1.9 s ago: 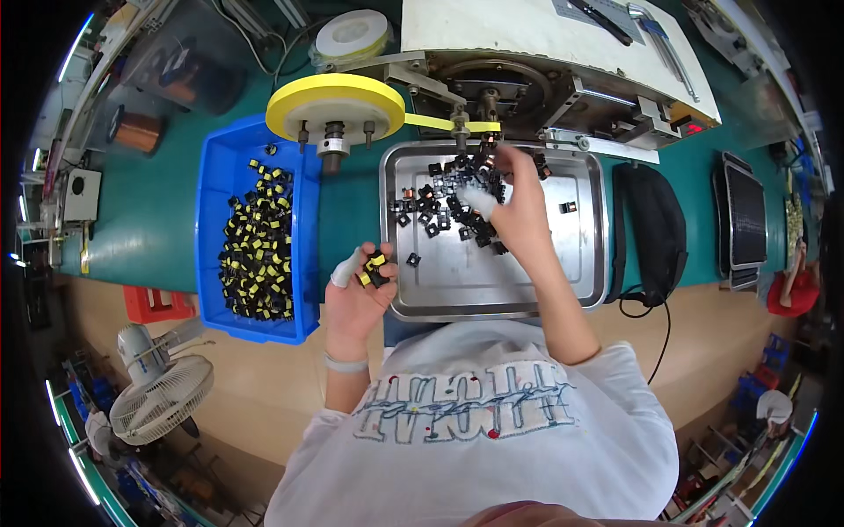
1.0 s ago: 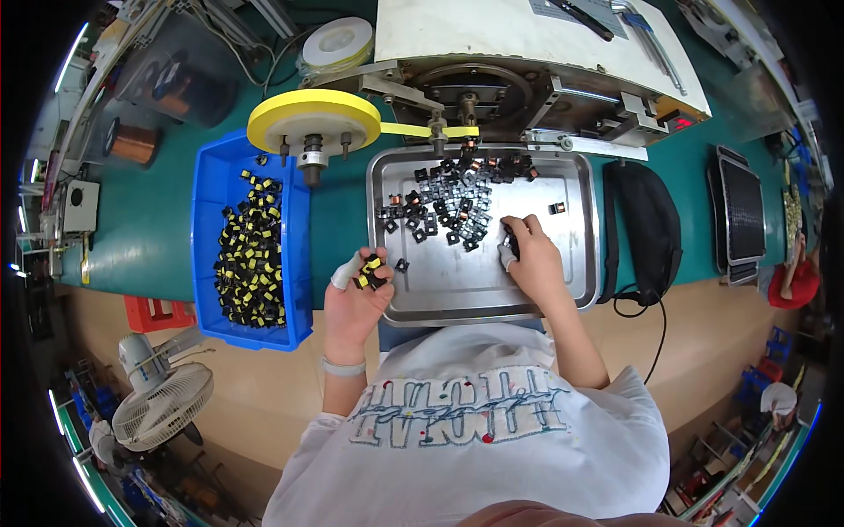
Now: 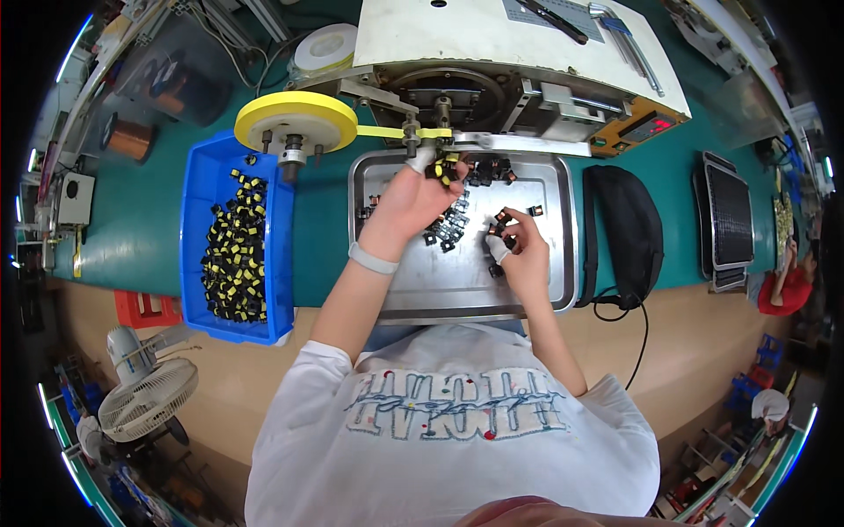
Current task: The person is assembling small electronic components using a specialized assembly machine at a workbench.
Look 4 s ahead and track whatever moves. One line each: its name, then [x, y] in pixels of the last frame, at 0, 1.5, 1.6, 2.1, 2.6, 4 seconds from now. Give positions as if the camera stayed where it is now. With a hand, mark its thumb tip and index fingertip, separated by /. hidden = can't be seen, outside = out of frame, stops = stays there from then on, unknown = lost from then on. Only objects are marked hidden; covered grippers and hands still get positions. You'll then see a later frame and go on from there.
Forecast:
bunch of yellow-taped components: [444, 170] [368, 239] [367, 239] [389, 222] [441, 169] [416, 191]
small black copper-wound bobbin: [502, 217] [444, 145] [445, 146] [443, 146] [441, 147] hidden
small black copper-wound bobbin: [496, 229] [437, 159] [433, 166] [463, 198] [500, 196] [444, 146]
left hand: [427, 144]/[453, 144] [350, 221]/[370, 217] [349, 223]/[368, 220] [375, 204]/[396, 192] [430, 147]/[452, 144] [406, 169]/[435, 159]
right hand: [492, 243]/[504, 215] [420, 168]/[462, 140] [423, 173]/[457, 148] [463, 205]/[464, 195] [484, 200]/[496, 194] [473, 199]/[467, 184]

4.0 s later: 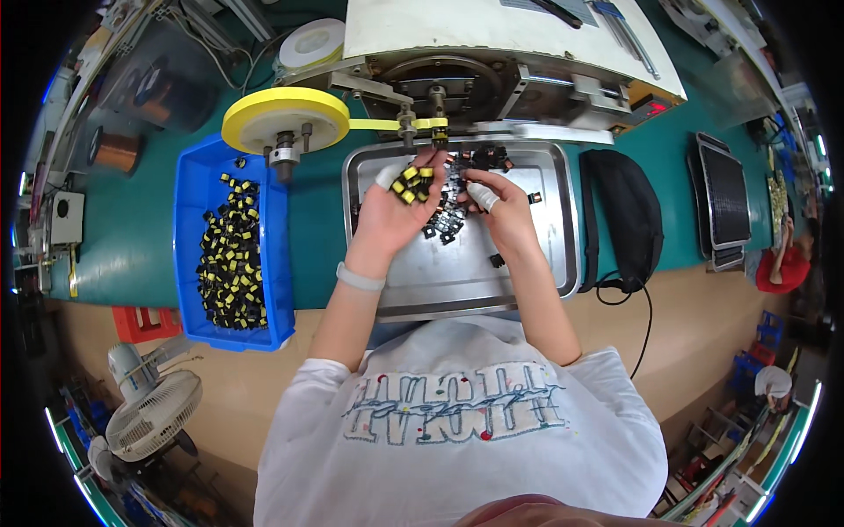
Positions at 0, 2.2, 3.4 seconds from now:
bunch of yellow-taped components: [413, 184] [368, 259] [380, 235]
left hand: [402, 163]/[430, 151] [345, 238]/[355, 230] [356, 207]/[378, 212]
right hand: [471, 190]/[464, 175] [437, 191]/[434, 173] [463, 161]/[456, 146]

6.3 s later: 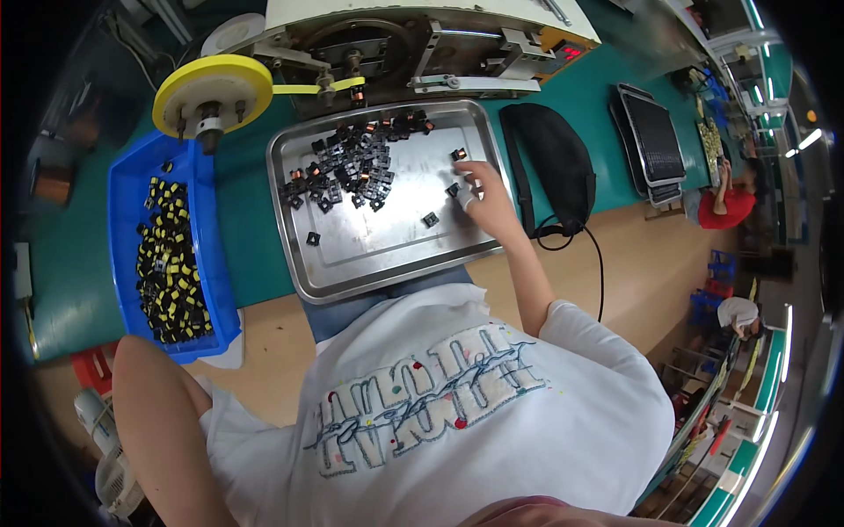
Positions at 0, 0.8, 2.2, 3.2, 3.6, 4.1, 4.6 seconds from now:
bunch of yellow-taped components: hidden hidden [282, 235] [362, 134] [356, 173] [309, 223] [323, 200]
small black copper-wound bobbin: [454, 191] [427, 226] [362, 106] [355, 99] hidden hidden hidden
small black copper-wound bobbin: [430, 219] [426, 229] hidden [416, 142] [383, 115] [359, 105] [371, 101]
right hand: [470, 198]/[458, 168] [429, 236]/[424, 220] [351, 121]/[367, 115] [429, 144]/[420, 132] [394, 123]/[391, 112] [363, 114]/[367, 103] [469, 166]/[463, 142]

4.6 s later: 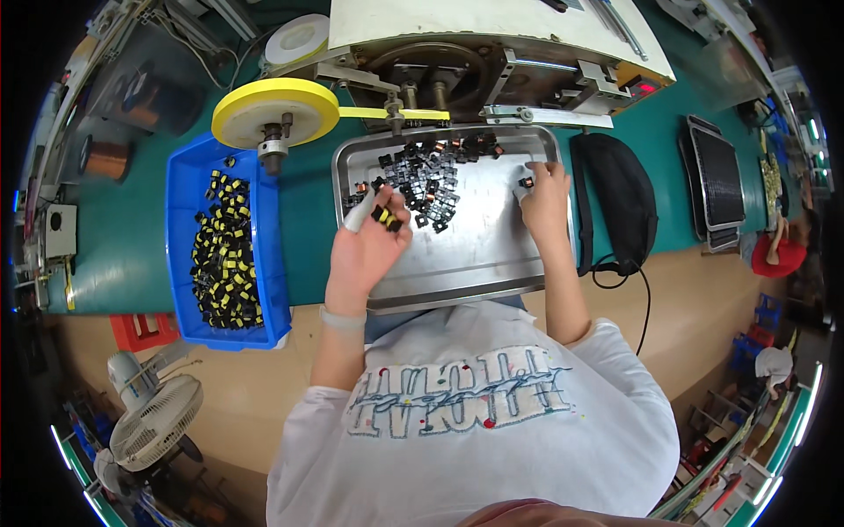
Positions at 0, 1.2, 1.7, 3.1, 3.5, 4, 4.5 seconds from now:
bunch of yellow-taped components: [386, 217] [389, 217] [379, 225] [385, 210] [371, 212] [377, 209] [430, 145]
small black copper-wound bobbin: [526, 183] [427, 131] hidden hidden hidden hidden hidden
small black copper-wound bobbin: hidden hidden [468, 142] [433, 131] [430, 122] stops
small black copper-wound bobbin: hidden hidden hidden hidden hidden [448, 166] [502, 169]
left hand: [366, 199]/[385, 190] [371, 202]/[389, 200] [351, 201]/[362, 214] [372, 195]/[393, 185] [355, 197]/[376, 188] [357, 193]/[377, 177] [417, 123]/[442, 120]
right hand: [535, 195]/[532, 169] [429, 145]/[435, 133] [462, 160]/[474, 141] [453, 159]/[444, 132] [445, 151]/[437, 128] [457, 173]/[453, 160] [504, 179]/[508, 167]

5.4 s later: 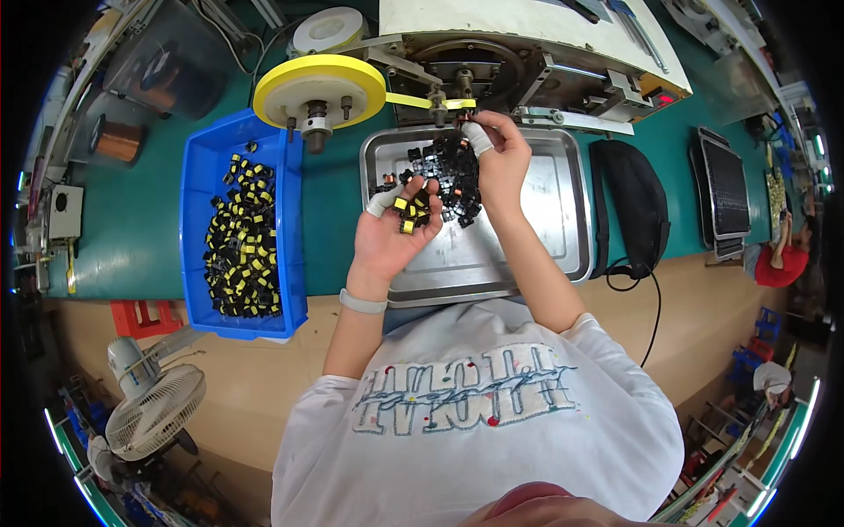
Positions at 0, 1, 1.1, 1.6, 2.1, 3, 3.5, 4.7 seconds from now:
bunch of yellow-taped components: [411, 211] [457, 149] [456, 163] [416, 202] [408, 207] [455, 155] [414, 200] [438, 166]
small black copper-wound bobbin: hidden [500, 168] [503, 163] [463, 128] [465, 118] [458, 120] hidden hidden
small black copper-wound bobbin: hidden hidden hidden hidden hidden [511, 164] [467, 129] [462, 119]
left hand: [394, 184]/[418, 181] [450, 125]/[470, 120] [453, 140]/[472, 137] [403, 177]/[424, 169] [395, 185]/[414, 176] [450, 123]/[471, 124] [400, 173]/[420, 159] [429, 135]/[449, 127]
right hand: [468, 129]/[471, 118] [504, 178]/[506, 165] [505, 178]/[511, 166] [454, 142]/[471, 135] [457, 131]/[470, 118] [524, 165]/[515, 155] [475, 135]/[469, 126] [501, 160]/[483, 135]

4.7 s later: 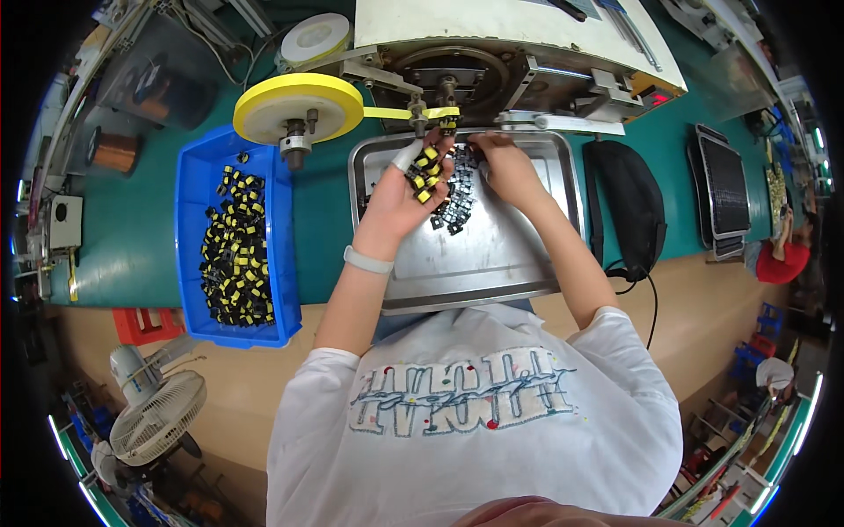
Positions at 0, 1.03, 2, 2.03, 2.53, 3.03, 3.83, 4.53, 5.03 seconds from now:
bunch of yellow-taped components: [425, 174] [283, 240] hidden hidden hidden hidden hidden hidden hidden
small black copper-wound bobbin: hidden [461, 143] [451, 123] [450, 123] [449, 138] [447, 153] [187, 328] hidden hidden
small black copper-wound bobbin: hidden hidden hidden hidden [470, 166] [498, 161] [448, 129] stops
left hand: [415, 142]/[435, 134] [257, 225]/[271, 206] [173, 279]/[169, 259] [174, 277]/[170, 257] [383, 172]/[401, 159] [426, 146]/[446, 131] [209, 319]/[199, 283] [168, 483]/[143, 466] [144, 421]/[125, 392]
right hand: [491, 164]/[472, 139] [450, 161]/[463, 145] [436, 135]/[456, 124] [436, 138]/[456, 126] [482, 173]/[476, 160] [502, 172]/[500, 158] [453, 139]/[461, 126] [520, 173]/[519, 162] [518, 182]/[519, 167]

